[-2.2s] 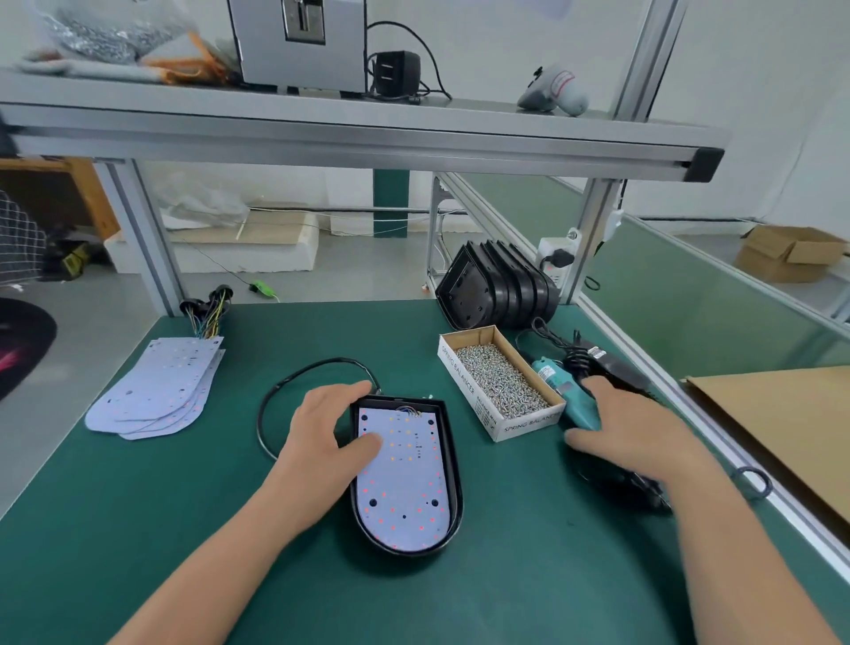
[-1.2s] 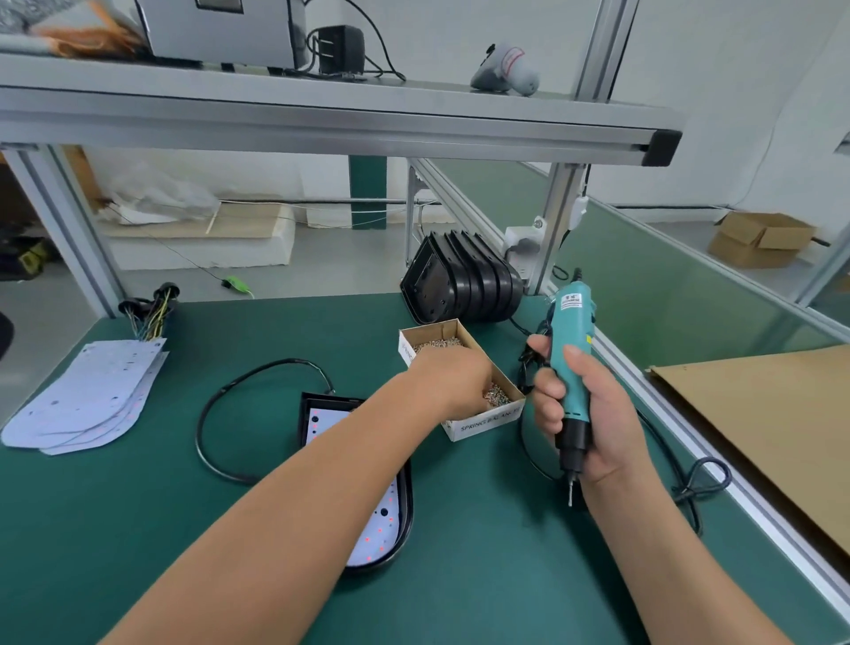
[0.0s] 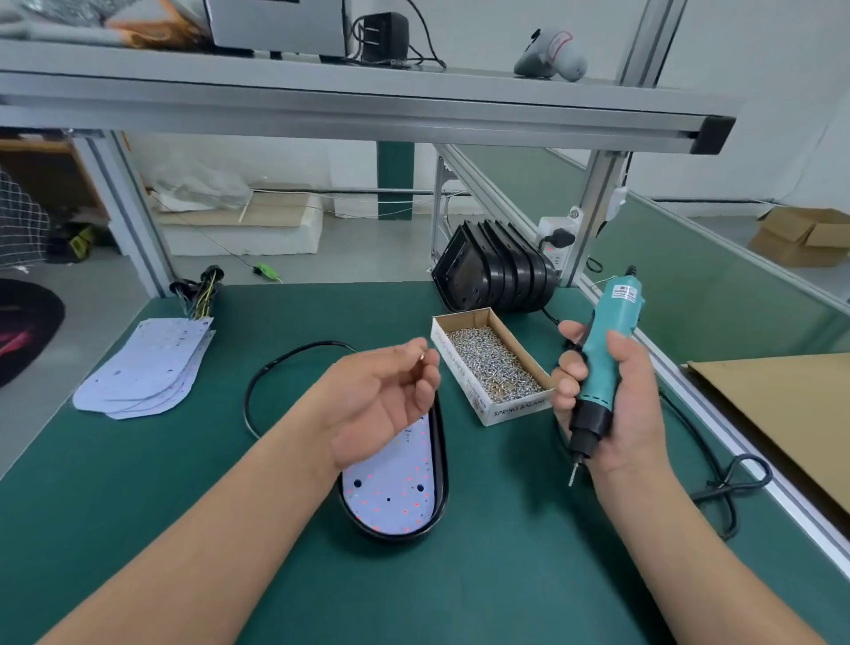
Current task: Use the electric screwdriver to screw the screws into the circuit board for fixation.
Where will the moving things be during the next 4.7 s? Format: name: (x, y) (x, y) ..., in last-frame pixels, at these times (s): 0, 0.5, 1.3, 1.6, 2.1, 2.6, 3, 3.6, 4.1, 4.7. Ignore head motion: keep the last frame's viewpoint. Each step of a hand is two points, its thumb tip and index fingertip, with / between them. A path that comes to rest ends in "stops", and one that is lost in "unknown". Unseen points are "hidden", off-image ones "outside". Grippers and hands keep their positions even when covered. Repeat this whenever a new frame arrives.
teal electric screwdriver: (604, 366) (508, 314) (508, 328) (513, 328) (514, 331) (513, 334) (509, 335) (496, 351) (486, 357) (457, 357)
small silver screw: (422, 355) (393, 387) (410, 413) (404, 420) (409, 425) (412, 426) (413, 431) (410, 444) (407, 466) (397, 489)
left hand: (425, 356)/(432, 351) (364, 398)/(375, 391) (379, 429)/(387, 422) (378, 432)/(398, 420) (384, 437)/(389, 425) (389, 437)/(393, 429) (388, 442)/(396, 431) (385, 431)/(401, 427) (368, 418)/(335, 412) (360, 446)/(321, 446)
right hand: (600, 331)/(561, 328) (495, 284)/(482, 272) (491, 300)/(480, 282) (492, 300)/(482, 284) (493, 306)/(482, 287) (493, 308)/(481, 290) (485, 310)/(472, 292) (476, 321)/(466, 312) (459, 341)/(449, 326) (416, 363)/(408, 342)

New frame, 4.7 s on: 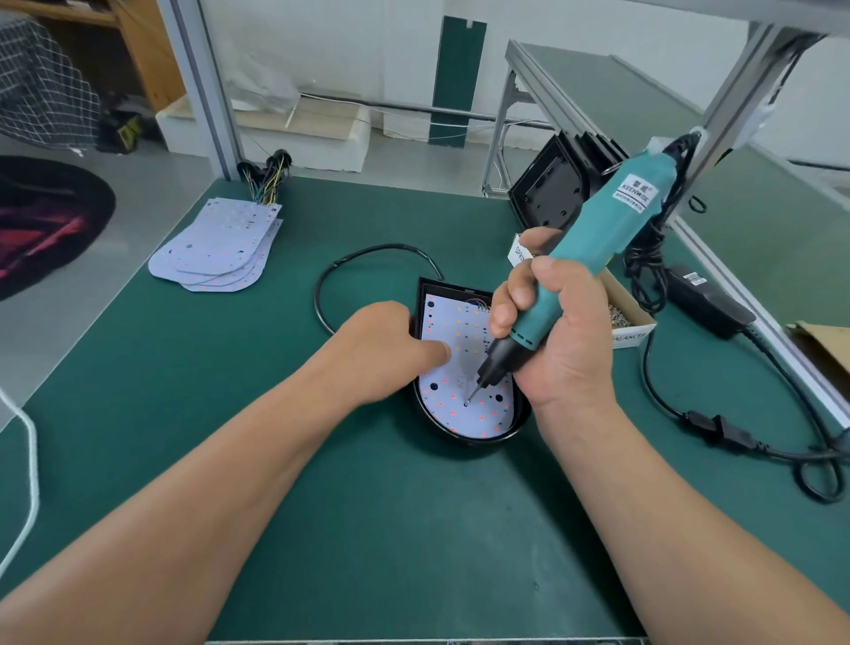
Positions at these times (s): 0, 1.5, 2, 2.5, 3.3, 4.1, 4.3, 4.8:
teal electric screwdriver: (579, 263) (571, 250) (616, 261) (614, 268) (675, 255) (659, 252) (651, 262) (669, 262)
small silver screw: hidden hidden hidden hidden (504, 340) (497, 336) (498, 335) (519, 326)
left hand: (439, 351)/(400, 346) (441, 349)/(401, 342) (383, 295)/(405, 282) (441, 289)/(449, 293) (488, 345)/(506, 335) (477, 339)/(499, 323) (482, 318)/(492, 302) (460, 328)/(428, 312)
right hand: (528, 265)/(521, 241) (495, 278)/(478, 252) (582, 236)/(569, 223) (590, 239)/(581, 228) (656, 217)/(651, 209) (626, 216)/(619, 213) (627, 219)/(621, 222) (631, 235)/(637, 238)

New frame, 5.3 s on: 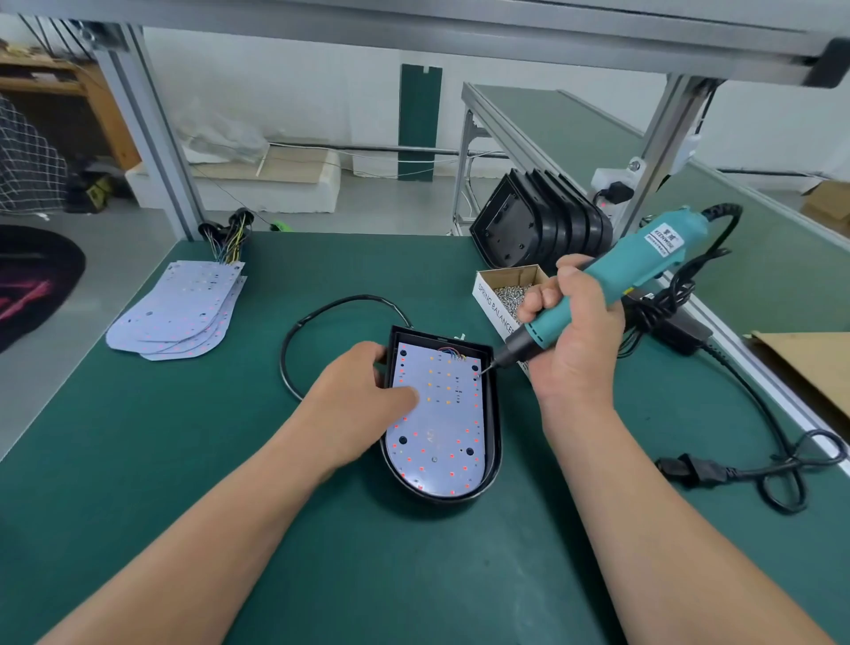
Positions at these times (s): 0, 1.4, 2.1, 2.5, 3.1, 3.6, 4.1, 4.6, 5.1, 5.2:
teal electric screwdriver: (600, 285) (611, 277) (596, 293) (593, 293) (596, 290) (610, 285) (617, 282) stops
small silver screw: hidden hidden (305, 338) (336, 345) (391, 357) (447, 369) (442, 366) (443, 368) (442, 362) (442, 361)
left hand: (411, 399)/(406, 372) (375, 331)/(363, 327) (321, 320)/(342, 303) (353, 332)/(368, 317) (393, 331)/(420, 335) (426, 357)/(431, 359) (438, 373)/(444, 359) stops
right hand: (554, 272)/(561, 271) (567, 258)/(562, 245) (561, 269)/(559, 259) (559, 270)/(558, 260) (567, 263)/(564, 251) (592, 246)/(586, 241) (590, 244)/(585, 235) (584, 247)/(579, 237) stops

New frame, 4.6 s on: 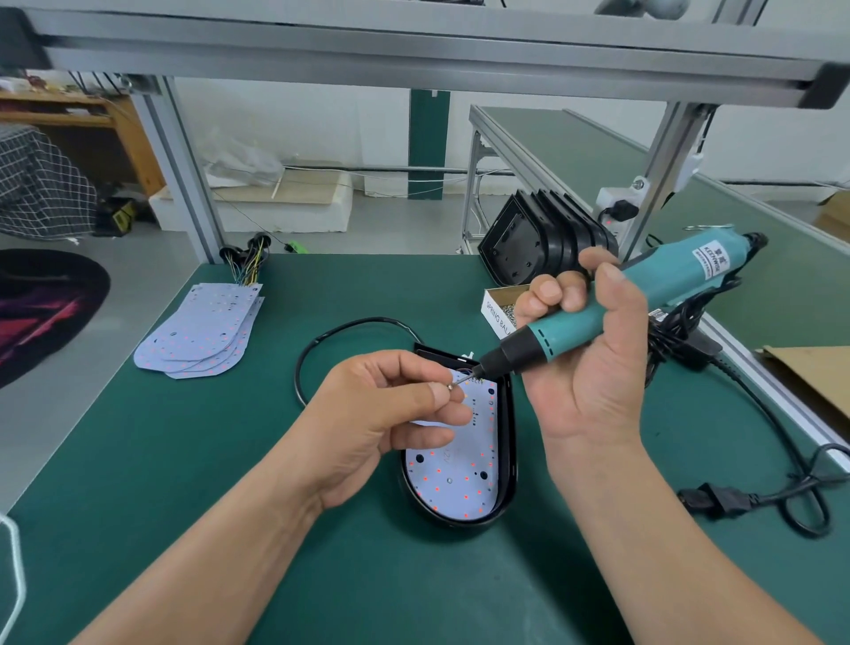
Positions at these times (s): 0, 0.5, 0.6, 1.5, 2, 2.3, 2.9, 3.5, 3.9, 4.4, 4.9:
black case with white circuit board and cable: (464, 439) (464, 439) (464, 439) (464, 439) (458, 441) (458, 442) (458, 443) (458, 442) (458, 442) (443, 394) (344, 354)
teal electric screwdriver: (615, 302) (619, 299) (619, 299) (602, 305) (562, 299) (551, 299) (528, 286) (541, 291) (547, 289) (631, 335) (673, 371)
small silver screw: (452, 386) (451, 379) (451, 379) (448, 376) (433, 378) (429, 384) (425, 385) (426, 382) hidden hidden hidden
left hand: (449, 393)/(453, 380) (446, 389)/(449, 377) (445, 389)/(450, 378) (395, 356)/(394, 336) (429, 427)/(439, 395) (428, 429)/(437, 400) (424, 427)/(436, 412) (425, 425)/(436, 409) (427, 424)/(440, 405) (418, 385)/(430, 391) (395, 368)/(420, 366)
right hand: (585, 268)/(579, 260) (584, 267)/(578, 259) (584, 267)/(579, 260) (581, 269)/(570, 272) (526, 273)/(527, 276) (513, 278)/(517, 282) (462, 292)/(476, 289) (488, 290)/(484, 266) (499, 279)/(495, 264) (600, 315)/(608, 308) (647, 363)/(648, 354)

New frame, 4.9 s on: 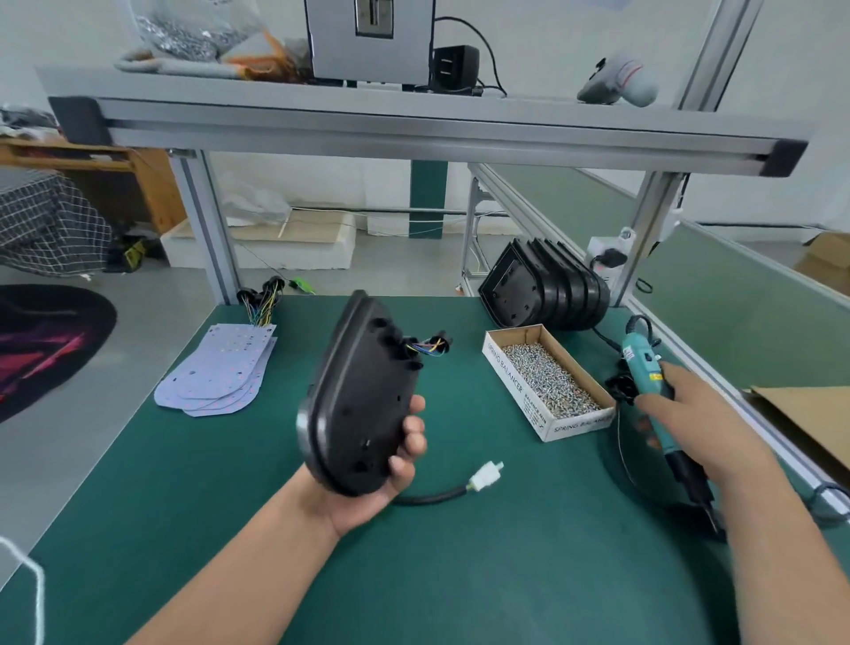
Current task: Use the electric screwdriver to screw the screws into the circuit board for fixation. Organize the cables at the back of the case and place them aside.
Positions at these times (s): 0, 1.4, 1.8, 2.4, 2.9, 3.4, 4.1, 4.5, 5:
black case with white circuit board and cable: (361, 396) (405, 462) (421, 479) (459, 494) (452, 529) (450, 529) (451, 523) (447, 521) (467, 500)
left hand: (406, 409)/(428, 406) (390, 437)/(406, 466) (395, 404)/(396, 401) (385, 437)/(414, 433) (439, 420)/(446, 381) (431, 425)/(437, 421) (421, 441)/(445, 434) (419, 441)/(448, 427) (427, 448)/(421, 415)
right hand: (641, 403)/(641, 395) (459, 388)/(444, 360) (460, 380)/(461, 354) (478, 383)/(464, 372) (447, 391)/(452, 390) (457, 389)/(460, 399) (471, 388)/(472, 394) (475, 382)/(475, 394) (505, 372)/(484, 355)

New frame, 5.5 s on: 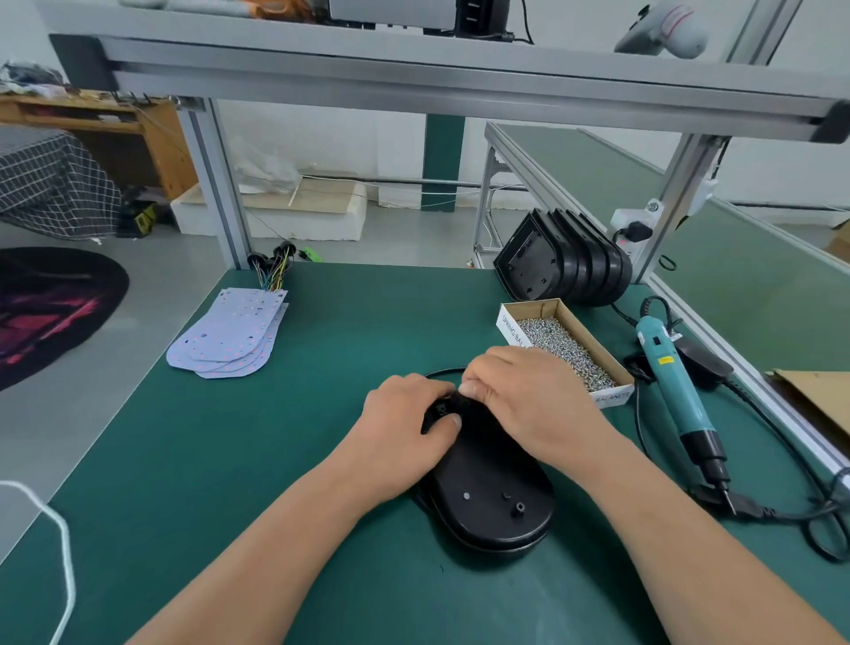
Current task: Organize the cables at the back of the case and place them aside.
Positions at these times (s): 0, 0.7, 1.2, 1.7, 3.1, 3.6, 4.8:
black case with white circuit board and cable: (482, 475) (490, 454) (491, 418) (456, 422) (464, 431) stops
left hand: (454, 415)/(442, 424) (441, 391)/(422, 407) (451, 380)/(469, 368) (444, 359)/(474, 357) (454, 382)/(447, 342) (457, 379)/(447, 340) (452, 374)/(445, 342)
right hand: (464, 381)/(477, 386) (486, 370)/(477, 356) (495, 348)/(490, 344) (483, 353)/(476, 330) (475, 360)/(466, 351) (477, 349)/(469, 352) (481, 358)/(471, 351)

